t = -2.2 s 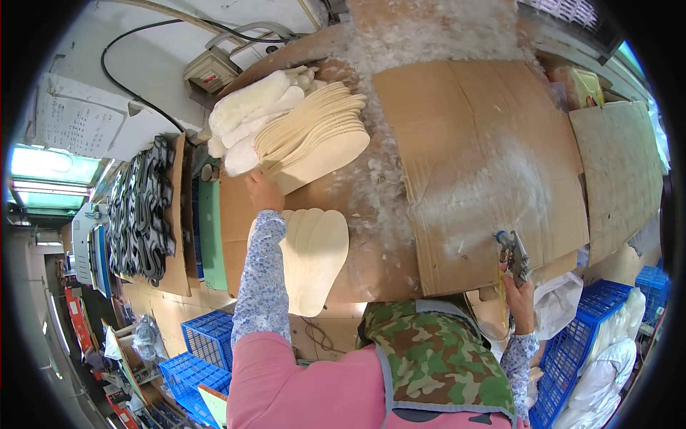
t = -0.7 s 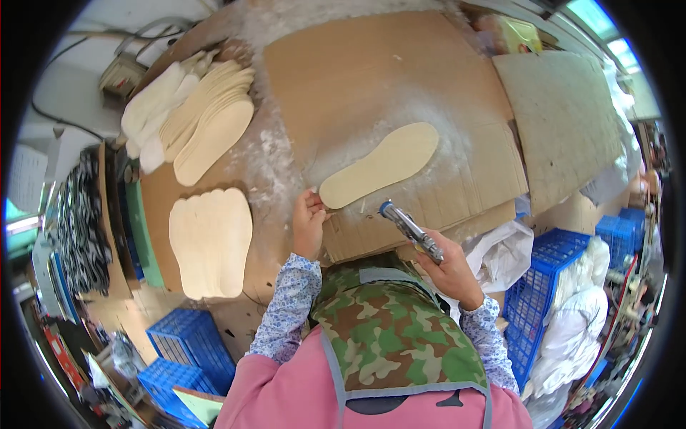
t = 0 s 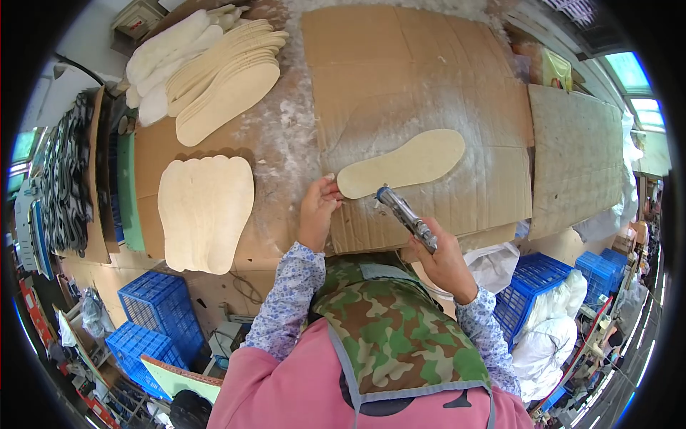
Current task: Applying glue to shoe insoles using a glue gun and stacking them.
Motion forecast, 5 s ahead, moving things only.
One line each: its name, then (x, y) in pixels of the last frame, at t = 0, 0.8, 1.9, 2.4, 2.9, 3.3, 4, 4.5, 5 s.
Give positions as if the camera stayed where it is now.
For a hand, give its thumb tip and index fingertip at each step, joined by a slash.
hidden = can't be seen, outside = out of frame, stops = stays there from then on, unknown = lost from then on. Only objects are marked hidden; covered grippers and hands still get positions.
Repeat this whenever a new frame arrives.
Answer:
metal glue spray gun: (407, 217) (471, 191) (452, 182) (424, 211) (487, 197) (470, 200) (458, 206) (469, 227) (460, 235)
beige insole: (402, 165) (402, 166) (401, 166) (401, 166) (398, 164) (287, 199) (244, 213) stops
beige insole: (227, 103) (227, 103) (227, 103) (227, 103) (227, 103) (227, 103) (227, 103) (233, 102) (405, 155)
left hand: (333, 200)/(331, 177) (330, 199)/(331, 179) (331, 199)/(332, 180) (333, 198)/(331, 176) (344, 190)/(341, 163) (248, 262)/(228, 242) (195, 146)/(177, 136) (190, 133)/(190, 119) (353, 180)/(351, 162)
right hand: (414, 244)/(416, 228) (470, 214)/(474, 204) (452, 208)/(456, 198) (430, 234)/(433, 219) (478, 222)/(479, 213) (464, 228)/(461, 214) (452, 235)/(450, 221) (459, 248)/(460, 236) (452, 259)/(454, 246)

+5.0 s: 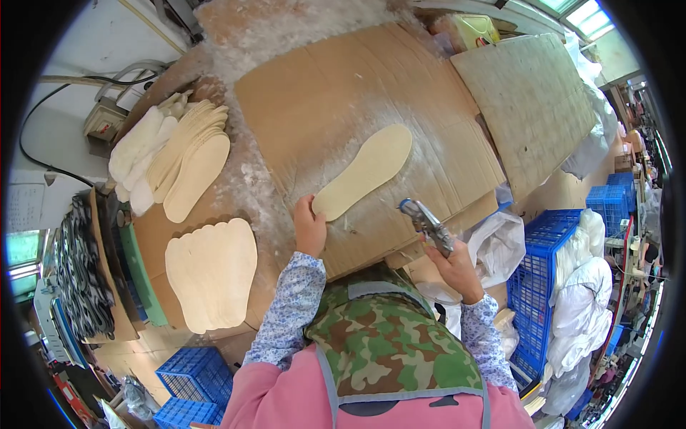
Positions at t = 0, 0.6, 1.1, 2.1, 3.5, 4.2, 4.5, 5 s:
metal glue spray gun: (429, 225) (373, 227) (398, 201) (429, 156) (434, 185) (453, 180) (418, 198) (413, 196)
beige insole: (363, 173) (368, 173) (368, 173) (366, 175) (364, 174) (322, 202) (249, 276) (250, 264)
left hand: (321, 211)/(315, 196) (316, 220)/(309, 202) (317, 220)/(314, 203) (313, 222)/(312, 205) (315, 214)/(310, 198) (298, 252)/(283, 229) (249, 322)/(233, 312) (197, 252)/(182, 243)
right hand: (429, 250)/(427, 237) (385, 247)/(384, 234) (407, 221)/(408, 208) (434, 177)/(438, 168) (441, 207)/(442, 198) (453, 214)/(446, 189) (426, 226)/(417, 207) (423, 225)/(415, 211)

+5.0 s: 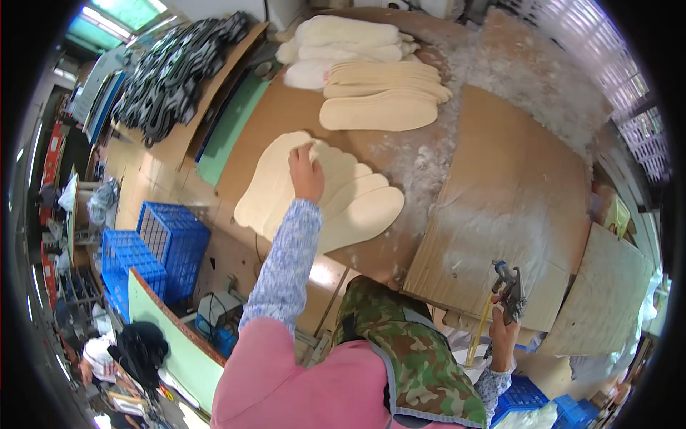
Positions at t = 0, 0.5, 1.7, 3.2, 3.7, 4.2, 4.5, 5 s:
metal glue spray gun: (509, 289) (509, 310) (483, 284) (539, 284) (521, 278) (485, 283) (525, 296) (545, 307)
beige insole: (378, 114) (380, 116) (493, 244) (492, 245) (493, 245) (493, 244) (493, 242) (452, 247)
left hand: (314, 165)/(311, 146) (320, 123)/(317, 113) (437, 233)/(443, 216) (438, 234)/(448, 221) (443, 233)/(450, 221) (444, 231)/(449, 215) (453, 229)/(456, 215) (396, 256)/(403, 230)
right hand: (497, 313)/(501, 299) (494, 327)/(498, 316) (479, 306)/(484, 296) (529, 299)/(535, 293) (511, 296)/(516, 290) (482, 301)/(489, 291) (513, 312)/(519, 306) (529, 320)/(531, 310)

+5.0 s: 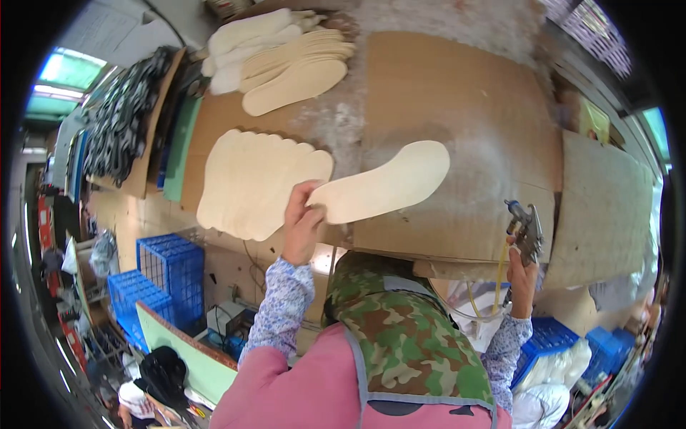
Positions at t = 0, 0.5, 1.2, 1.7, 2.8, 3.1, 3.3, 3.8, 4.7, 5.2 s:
metal glue spray gun: (526, 231) (479, 206) (493, 238) (492, 252) (471, 218) (499, 218) (515, 219) (509, 222) (439, 217) (503, 206)
beige insole: (381, 188) (297, 202) stops
beige insole: (295, 87) (295, 87) (291, 87) (454, 130) (450, 183) stops
left hand: (320, 212)/(319, 185) (247, 240)/(239, 223) (248, 113)/(240, 109) (380, 135)/(382, 124) (385, 191)/(391, 175) (383, 191)/(391, 176) (382, 191)/(390, 175) (383, 192)/(390, 176) (385, 191)/(391, 177) (391, 186)/(394, 170)
right hand: (511, 250)/(511, 238) (478, 231)/(476, 219) (480, 261)/(481, 251) (476, 271)/(479, 260) (466, 245)/(471, 237) (489, 242)/(495, 234) (504, 239)/(511, 232) (498, 244)/(505, 238) (436, 244)/(442, 232) (492, 228)/(497, 220)

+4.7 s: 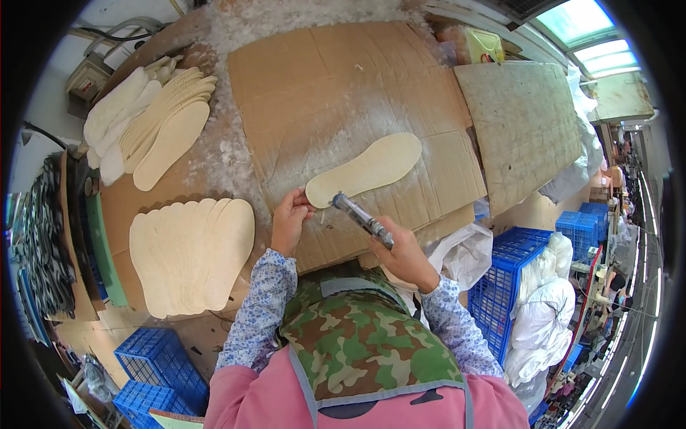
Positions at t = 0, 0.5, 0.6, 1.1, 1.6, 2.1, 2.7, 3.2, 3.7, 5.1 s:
metal glue spray gun: (363, 219) (423, 175) (431, 172) (454, 177) (459, 133) (451, 147) stops
beige insole: (363, 172) (362, 171) (362, 171) (362, 170) (352, 203) (246, 247) (241, 257) (234, 262) (234, 254) outside
fanned batch of beige insoles: (190, 256) (190, 256) (190, 256) (190, 256) (190, 256) (190, 256) (190, 256) (183, 259) (184, 255) outside
left hand: (303, 207)/(303, 190) (307, 200)/(303, 182) (307, 200)/(303, 182) (309, 196)/(308, 179) (303, 247)/(295, 222) (222, 301)/(212, 291) (198, 318)/(191, 315) (166, 313)/(161, 306) (162, 297)/(158, 289) outside
right hand: (373, 240)/(373, 226) (421, 198)/(423, 188) (428, 194)/(429, 184) (449, 196)/(448, 190) (463, 148)/(460, 149) (372, 219)/(369, 206) (248, 288)/(253, 283) (232, 285)/(234, 289) (232, 271)/(229, 274) outside

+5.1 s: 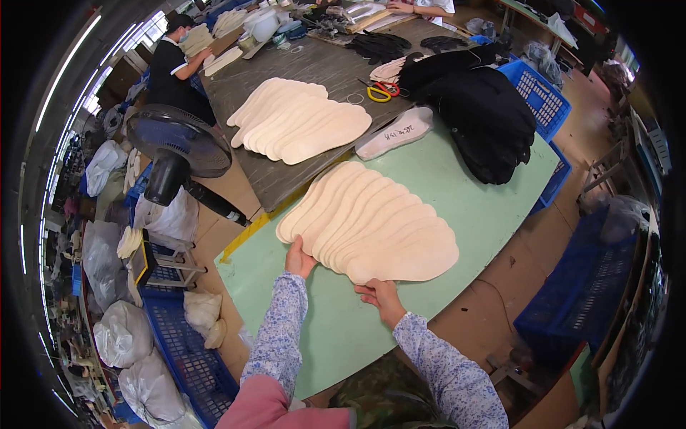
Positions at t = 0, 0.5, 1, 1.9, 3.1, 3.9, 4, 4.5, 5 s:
left hand: (298, 236)/(309, 231) (323, 276)/(318, 276) (509, 417)/(505, 417) outside outside stops
right hand: (365, 283)/(362, 279) (392, 363)/(384, 363) outside outside outside outside outside outside outside

